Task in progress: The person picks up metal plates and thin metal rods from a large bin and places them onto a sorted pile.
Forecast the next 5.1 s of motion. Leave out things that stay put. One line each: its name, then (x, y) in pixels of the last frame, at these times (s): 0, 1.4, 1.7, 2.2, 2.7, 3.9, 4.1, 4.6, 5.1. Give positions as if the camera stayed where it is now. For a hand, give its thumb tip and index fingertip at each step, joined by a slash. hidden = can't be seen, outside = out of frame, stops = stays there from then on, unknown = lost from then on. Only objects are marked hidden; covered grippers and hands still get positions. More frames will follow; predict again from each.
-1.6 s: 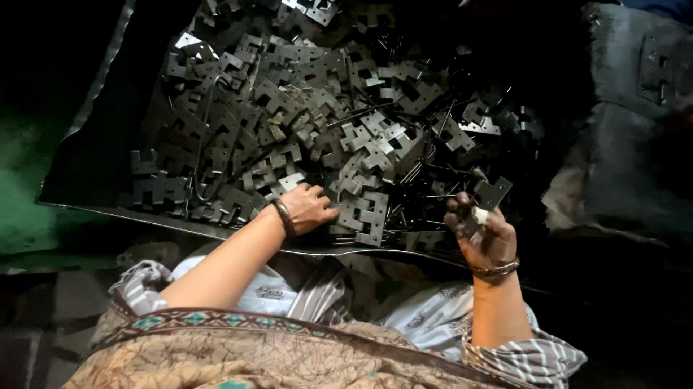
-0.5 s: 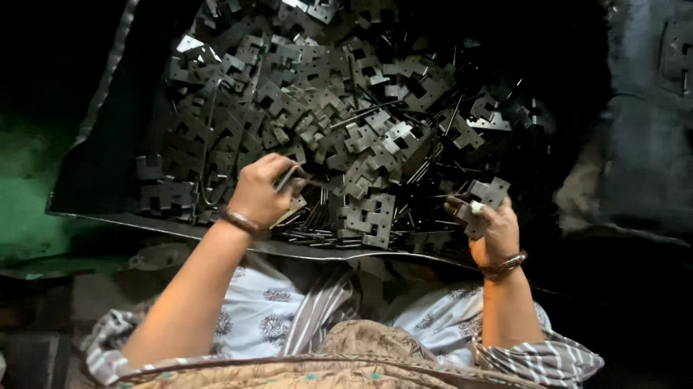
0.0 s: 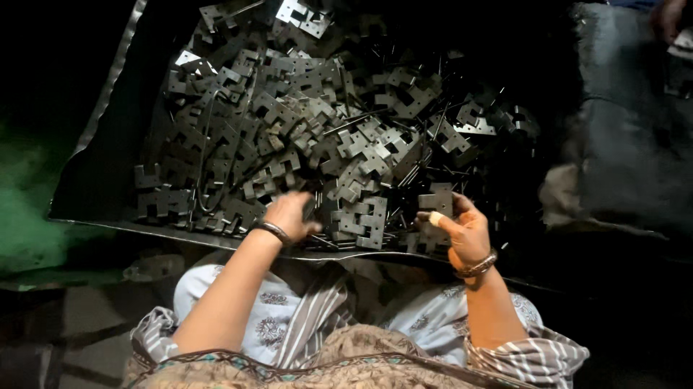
notched metal hinge plate: (436, 205) (685, 147) (675, 151) (680, 163) (680, 163) hidden hidden hidden hidden
notched metal hinge plate: (367, 221) (382, 218) (379, 216) (359, 151) (393, 194) (404, 239) (418, 227) (687, 137) (658, 164)
notched metal hinge plate: (424, 241) (424, 241) (424, 241) (416, 242) (463, 221) (413, 239) (423, 227) (689, 141) (660, 166)
notched metal hinge plate: hidden hidden hidden hidden hidden hidden hidden (341, 209) (302, 186)
left hand: (320, 227)/(312, 204) (377, 214)/(380, 193) (375, 216)/(380, 198) (337, 144)/(344, 150) (386, 192)/(388, 179) (389, 205)/(427, 215) (403, 211)/(420, 218) (343, 210)/(332, 196) (289, 176)/(303, 169)
right hand: (433, 217)/(438, 194) (648, 166)/(671, 137) (661, 168)/(673, 129) (430, 253)/(425, 229) (472, 228)/(472, 215) (429, 263)/(415, 230) (429, 250)/(431, 214) (660, 180)/(689, 138) (451, 167)/(457, 141)

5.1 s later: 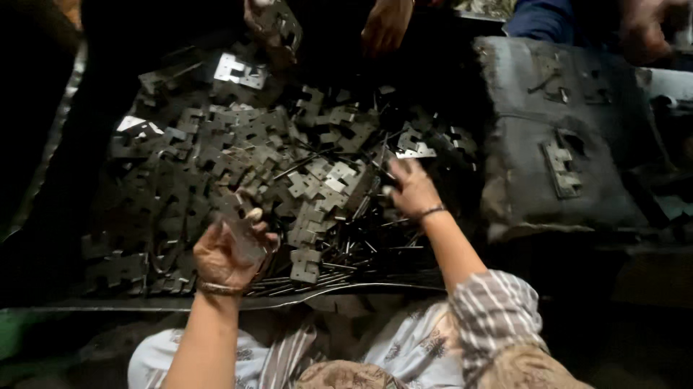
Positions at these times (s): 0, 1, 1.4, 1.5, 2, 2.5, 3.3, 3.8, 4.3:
notched metal hinge plate: (241, 229) (345, 238) (304, 222) (326, 227) (380, 235) (380, 228) (604, 157) (591, 165) hidden
notched metal hinge plate: (388, 173) (423, 212) (407, 219) (406, 224) (385, 239) (385, 233) (607, 161) (594, 168) hidden
notched metal hinge plate: hidden hidden hidden hidden hidden hidden (313, 236) (292, 227) (245, 230)
notched metal hinge plate: hidden hidden hidden hidden hidden hidden hidden (354, 196) (346, 212)
left hand: (230, 219)/(244, 210) (332, 244)/(339, 235) (308, 198)/(319, 191) (321, 204)/(341, 199) (319, 225)/(302, 219) (312, 262)/(287, 223) (303, 251)/(312, 227) (291, 228)/(294, 219) (235, 199)/(259, 196)
right hand: (394, 187)/(395, 162) (431, 227)/(428, 213) (409, 232)/(412, 210) (399, 239)/(402, 213) (395, 244)/(392, 218) (393, 236)/(389, 215) (614, 169)/(616, 156) (361, 223)/(352, 198) (358, 233)/(355, 198)

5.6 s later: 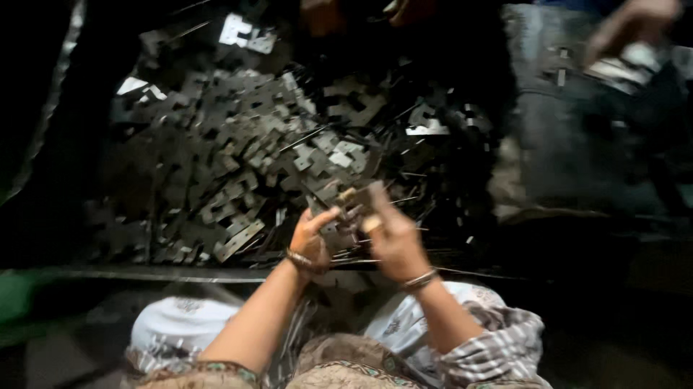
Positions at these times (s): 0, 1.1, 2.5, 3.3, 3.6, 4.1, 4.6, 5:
notched metal hinge plate: (330, 211) (576, 154) hidden hidden hidden hidden hidden hidden
notched metal hinge plate: (360, 203) (579, 156) hidden hidden hidden hidden hidden hidden
notched metal hinge plate: hidden (335, 209) (316, 243) (325, 250) (312, 246) (592, 158) (605, 164) (605, 164)
notched metal hinge plate: hidden (371, 176) (386, 206) (338, 241) (319, 244) (592, 162) (607, 166) (607, 166)
notched metal hinge plate: hidden hidden hidden hidden hidden (273, 191) (282, 196) (215, 219)
left hand: (338, 213)/(344, 193) (325, 217)/(327, 205) (305, 240)/(308, 236) (312, 221)/(349, 222) (318, 223)/(344, 227) (270, 194)/(256, 179) (265, 199)/(268, 188) (195, 182)/(217, 164)
right hand: (370, 228)/(371, 190) (395, 196)/(386, 171) (412, 223)/(398, 200) (356, 264)/(335, 248) (331, 285)/(318, 237) (567, 185)/(581, 154) (497, 179)/(499, 155) (339, 207)/(323, 188)

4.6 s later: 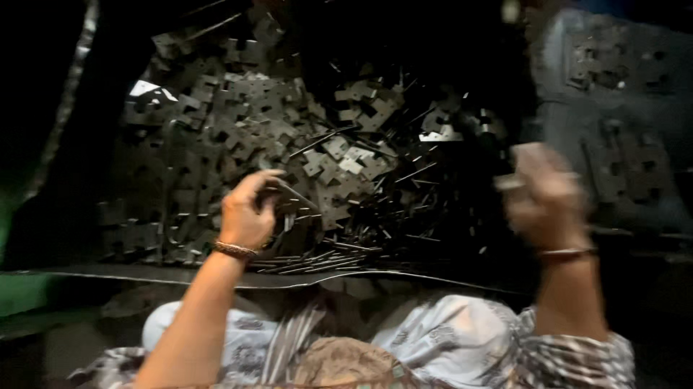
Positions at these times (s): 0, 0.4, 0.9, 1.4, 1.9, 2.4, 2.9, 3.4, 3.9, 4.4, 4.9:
notched metal hinge plate: (290, 194) (218, 217) (313, 224) (283, 228) (331, 263) (614, 168) (677, 155) (666, 177) stops
notched metal hinge plate: hidden (349, 170) (350, 167) (382, 213) (340, 260) (613, 172) (680, 157) (669, 180) stops
notched metal hinge plate: hidden hidden hidden hidden hidden (303, 187) (316, 199) (300, 200) (313, 231) (309, 227) (348, 252)
notched metal hinge plate: hidden hidden hidden (341, 207) (341, 207) (341, 207) (341, 207) (341, 207) (354, 214) (396, 217) (359, 249)
left hand: (274, 196)/(277, 184) (204, 177)/(226, 160) (306, 230)/(301, 226) (284, 199)/(297, 195) (315, 221)/(350, 231) (309, 195)/(298, 166) (313, 207)/(321, 197) (293, 213)/(297, 189) (313, 227)/(320, 220) (326, 240)/(326, 209) (338, 230)/(372, 235)
right hand: (512, 185)/(516, 161) (348, 206)/(333, 186) (343, 201)/(341, 173) (382, 226)/(381, 213) (344, 287)/(331, 247) (583, 192)/(599, 161) (663, 174)/(659, 157) (372, 212)/(360, 187) (370, 235)/(371, 225) (404, 236)/(407, 218) (360, 285)/(351, 252)

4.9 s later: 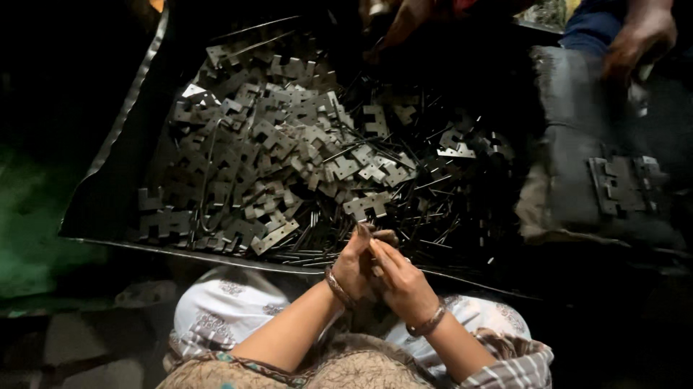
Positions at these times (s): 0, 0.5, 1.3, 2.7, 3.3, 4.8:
notched metal hinge plate: (370, 240) (369, 253) (435, 212) (639, 172) (628, 174) (628, 174)
notched metal hinge plate: (376, 242) (376, 254) (437, 217) (643, 175) (630, 176) (630, 176)
notched metal hinge plate: hidden hidden hidden (274, 221) (286, 220) (259, 213)
left hand: (357, 224)/(387, 232) (353, 220)/(376, 222) (267, 220)/(267, 208) (260, 226)/(267, 208) (297, 237)/(293, 223) (237, 199)/(252, 190)
right hand: (377, 275)/(371, 242) (393, 263)/(384, 253) (454, 222)/(456, 197) (633, 176)/(649, 173) (470, 211)/(475, 191) (379, 238)/(369, 228)

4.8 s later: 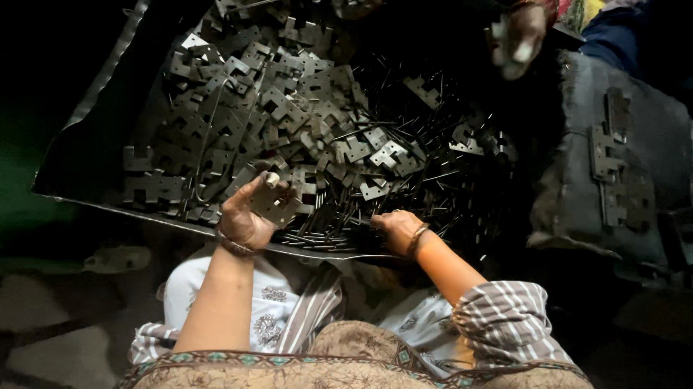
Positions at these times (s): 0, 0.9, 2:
notched metal hinge plate: (275, 201) (355, 233) (495, 230)
notched metal hinge plate: hidden (368, 220) (495, 235)
left hand: (252, 182)/(269, 174) (333, 202)/(363, 210) (303, 234)/(298, 214)
right hand: (388, 236)/(377, 225) (380, 252)/(379, 228) (502, 242)/(503, 220)

